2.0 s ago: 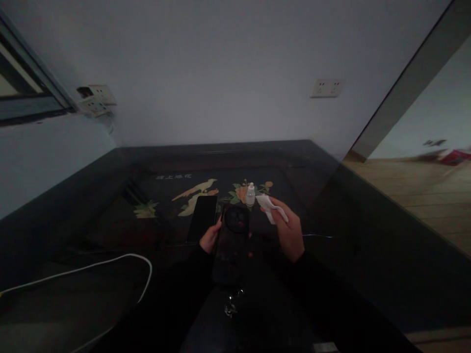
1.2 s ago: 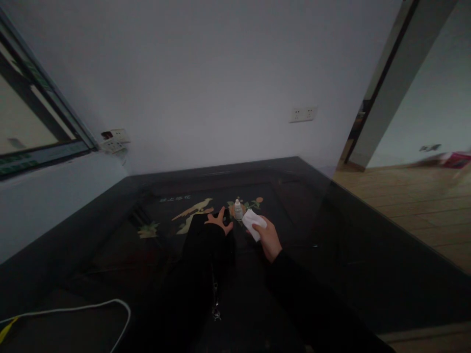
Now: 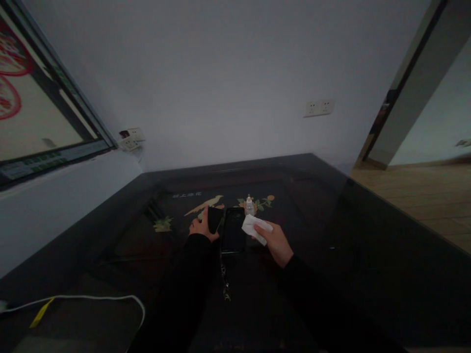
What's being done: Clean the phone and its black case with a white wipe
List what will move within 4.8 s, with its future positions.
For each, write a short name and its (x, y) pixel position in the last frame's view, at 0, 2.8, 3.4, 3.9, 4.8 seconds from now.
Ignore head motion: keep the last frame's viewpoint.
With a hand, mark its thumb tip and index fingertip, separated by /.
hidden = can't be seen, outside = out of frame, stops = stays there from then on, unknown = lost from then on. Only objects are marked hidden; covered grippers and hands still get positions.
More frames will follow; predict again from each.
dark blue smartphone: (213, 222) hidden (227, 243) (226, 247) (221, 237)
white wipe: (255, 228) (240, 229) (219, 267) (230, 242) (231, 244)
right hand: (254, 225)/(253, 222) (246, 245)/(232, 229) (226, 281)/(212, 266) (235, 259)/(221, 243) (236, 262)/(221, 247)

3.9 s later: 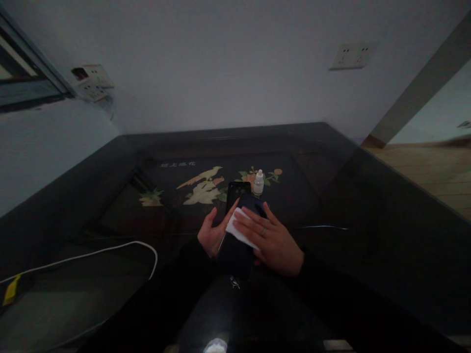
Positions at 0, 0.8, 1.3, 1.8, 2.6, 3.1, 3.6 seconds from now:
dark blue smartphone: (241, 238) (234, 226) (229, 222) (232, 227) (234, 233) stops
white wipe: (241, 227) (243, 230) (234, 261) (243, 235) (248, 223) (240, 237) (238, 235)
left hand: (216, 209)/(238, 204) (208, 202)/(232, 197) (211, 205)/(231, 199) (214, 207)/(231, 199) (219, 210)/(234, 199) stops
right hand: (248, 249)/(229, 230) (249, 252)/(229, 235) (248, 270)/(226, 252) (255, 249)/(235, 232) (258, 242)/(240, 224) (255, 248)/(234, 232) (251, 245)/(233, 227)

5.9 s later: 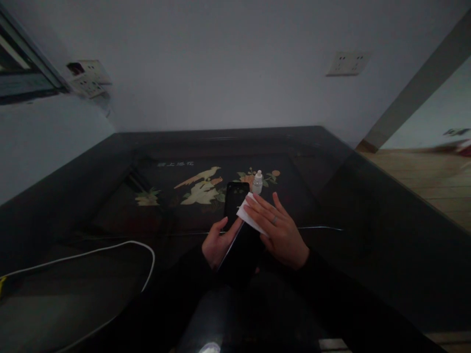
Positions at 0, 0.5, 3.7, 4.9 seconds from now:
white wipe: (251, 213) (238, 229) (239, 249) (265, 207)
right hand: (258, 231)/(241, 213) (247, 246)/(229, 226) (250, 262)/(229, 246) (278, 219)/(262, 198)

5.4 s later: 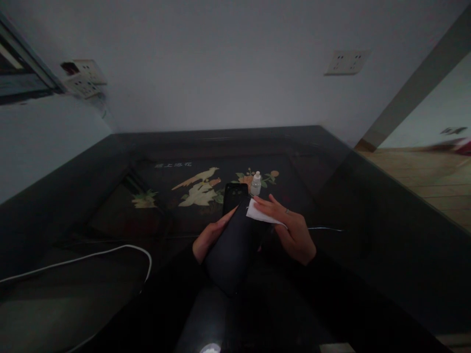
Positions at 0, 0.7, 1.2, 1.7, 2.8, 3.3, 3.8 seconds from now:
dark blue smartphone: (235, 247) (242, 251) (232, 235) (228, 227) (220, 222) (228, 234) (237, 247)
white wipe: (261, 212) (241, 233) (242, 282) (266, 218) (256, 247) (227, 255) (228, 244)
left hand: (228, 221)/(245, 208) (231, 218)/(251, 213) (221, 214)/(230, 202) (216, 214)/(215, 195) (208, 209)/(217, 195) unknown
right hand: (275, 222)/(254, 205) (251, 247)/(232, 232) (255, 286)/(228, 273) (273, 213)/(260, 206) (270, 260)/(247, 234) (242, 270)/(220, 248) (240, 264)/(220, 240)

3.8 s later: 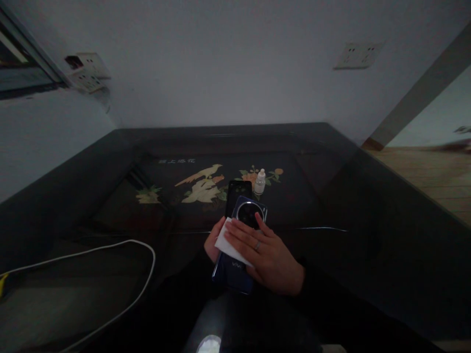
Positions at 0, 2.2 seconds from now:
dark blue smartphone: (241, 245) (232, 234)
left hand: (226, 217)/(251, 222) (214, 209)/(240, 204)
right hand: (243, 262)/(223, 238) (240, 253)/(224, 232)

